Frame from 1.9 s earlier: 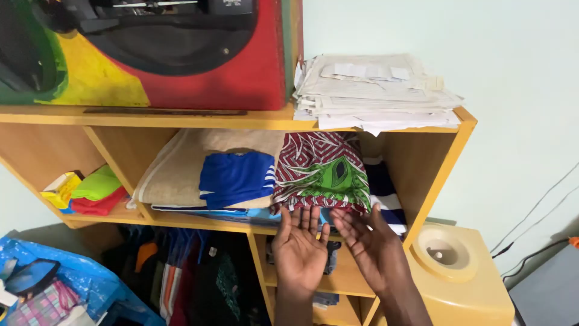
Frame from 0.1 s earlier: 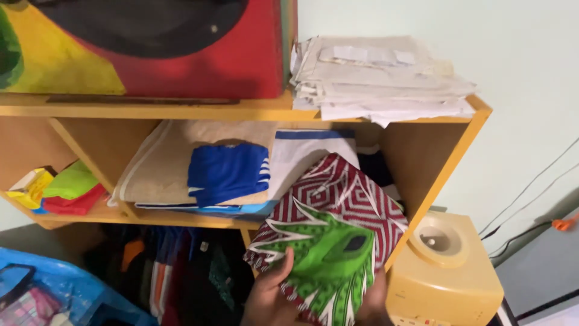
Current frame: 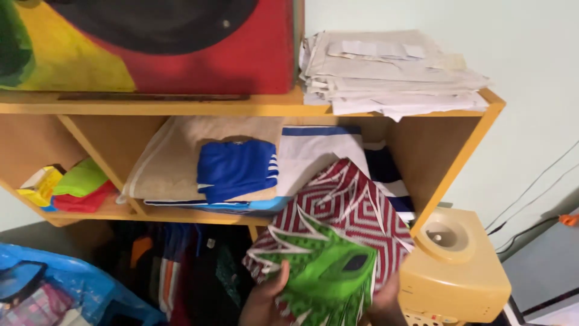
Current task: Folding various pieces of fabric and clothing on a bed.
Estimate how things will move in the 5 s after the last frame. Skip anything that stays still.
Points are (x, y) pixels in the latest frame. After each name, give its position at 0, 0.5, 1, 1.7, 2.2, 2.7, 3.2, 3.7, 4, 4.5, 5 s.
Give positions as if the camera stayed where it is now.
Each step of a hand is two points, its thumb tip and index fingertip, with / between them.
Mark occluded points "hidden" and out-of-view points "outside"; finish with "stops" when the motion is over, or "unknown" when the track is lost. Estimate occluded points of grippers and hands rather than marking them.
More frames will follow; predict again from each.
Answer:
maroon and green patterned folded fabric: (331, 245) (315, 303) outside outside hidden hidden hidden hidden hidden hidden hidden
left hand: (281, 266)/(308, 256) (239, 295)/(266, 295) outside outside unknown
right hand: (402, 259)/(355, 248) (430, 265)/(376, 255) (385, 314)/(367, 297) outside outside unknown

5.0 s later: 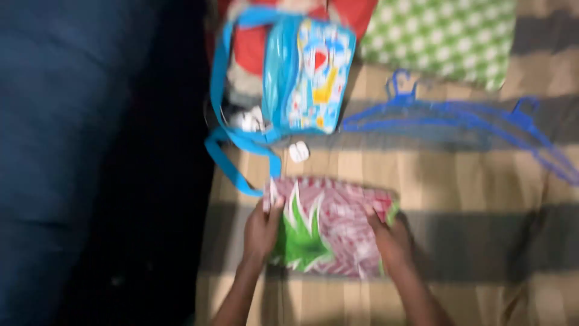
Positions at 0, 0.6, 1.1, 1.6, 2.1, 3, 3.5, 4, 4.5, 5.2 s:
maroon and green patterned folded fabric: (330, 226) (327, 228) (328, 228) (327, 230) (327, 230) (322, 215) stops
orange and beige satin cloth: outside outside outside outside outside outside outside outside outside (526, 293)
left hand: (280, 205)/(277, 204) (287, 241)/(276, 244) (281, 238)/(266, 226) (313, 211)/(303, 187) (303, 219)/(298, 198) (339, 241)/(336, 236) outside outside outside (556, 322)/(514, 282)
right hand: (371, 216)/(372, 222) (360, 245)/(361, 250) (385, 242)/(389, 245) (340, 217)/(353, 190) (350, 206)/(365, 186) (442, 310)/(476, 295) outside outside outside (544, 321)/(506, 308)

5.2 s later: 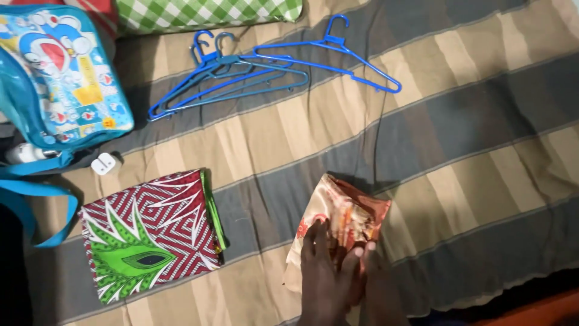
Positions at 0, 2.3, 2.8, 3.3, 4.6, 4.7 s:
orange and beige satin cloth: (339, 226) outside (403, 319) outside hidden hidden
left hand: (353, 248)/(322, 222) (120, 269)/(133, 242) unknown

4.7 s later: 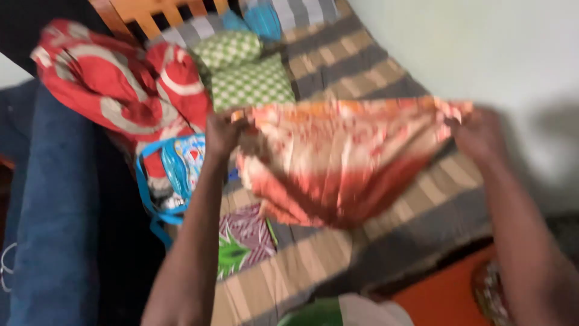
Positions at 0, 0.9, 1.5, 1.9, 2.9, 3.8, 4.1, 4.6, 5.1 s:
orange and beige satin cloth: (342, 158) (349, 217) (350, 225) (344, 213) (329, 224) (333, 228) (333, 226) (314, 234) (301, 226)
left hand: (251, 123)/(250, 116) (279, 242)/(282, 235) (305, 207)/(298, 202) (306, 188)/(307, 188) (277, 215)/(280, 213) (240, 159)/(247, 169) (302, 159)/(310, 162) (249, 168)/(264, 174) (191, 165)/(199, 177)
right hand: (445, 120)/(441, 118) (453, 253)/(450, 246) (388, 245)/(389, 224) (357, 206)/(354, 203) (382, 209)/(381, 199) (435, 223)/(431, 224) (338, 207)/(345, 177) (337, 222)/(355, 219) (376, 188)/(374, 186)

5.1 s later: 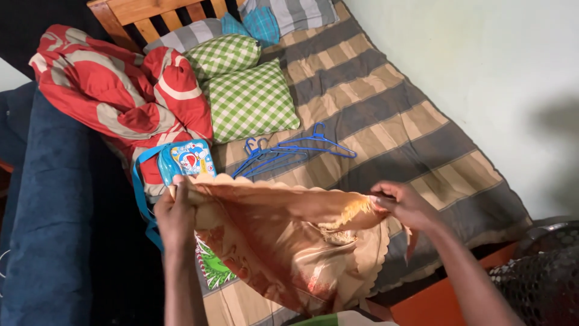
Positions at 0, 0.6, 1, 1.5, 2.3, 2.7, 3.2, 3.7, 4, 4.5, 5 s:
orange and beige satin cloth: (294, 240) (338, 252) (340, 252) (342, 253) (344, 263) (341, 258) (335, 250) (331, 260) stops
left hand: (181, 177)/(190, 190) (329, 208)/(326, 199) (345, 222)/(341, 221) (339, 222)/(334, 221) (353, 223)/(342, 186) (342, 215)/(341, 206) (317, 201)/(317, 206) (319, 216)/(311, 225) (324, 218)/(323, 233) (317, 221)/(318, 230) (296, 218)/(308, 227)
right hand: (371, 200)/(370, 197) (349, 203)/(338, 200) (354, 204)/(346, 203) (358, 207)/(351, 201) (345, 233)/(337, 193) (360, 223)/(347, 190) (371, 200)/(372, 195) (334, 240)/(339, 238) (331, 246)/(329, 232) (330, 242)/(325, 225) (345, 222)/(346, 214)

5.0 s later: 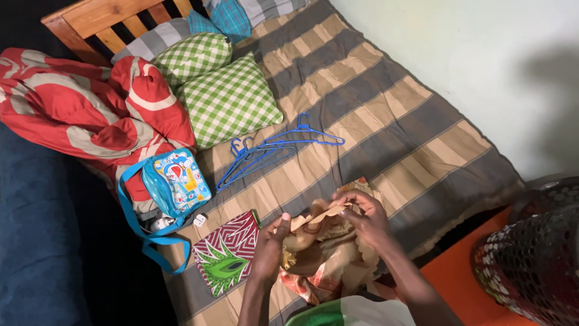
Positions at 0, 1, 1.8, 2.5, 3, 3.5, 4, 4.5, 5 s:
left hand: (289, 217)/(302, 224) (323, 218)/(327, 220) (311, 221)/(319, 220) (318, 218)/(317, 211) (320, 223)/(320, 217) (321, 229)/(319, 218) (321, 231)/(317, 218) (310, 219)/(296, 196) (319, 225)/(322, 221)
right hand: (340, 214)/(339, 205) (332, 227)/(329, 216) (331, 228)/(330, 220) (327, 224)/(329, 203) (325, 222)/(331, 202) (332, 222)/(331, 211) (335, 227)/(336, 221) (337, 227)/(337, 222) (327, 232)/(327, 225)

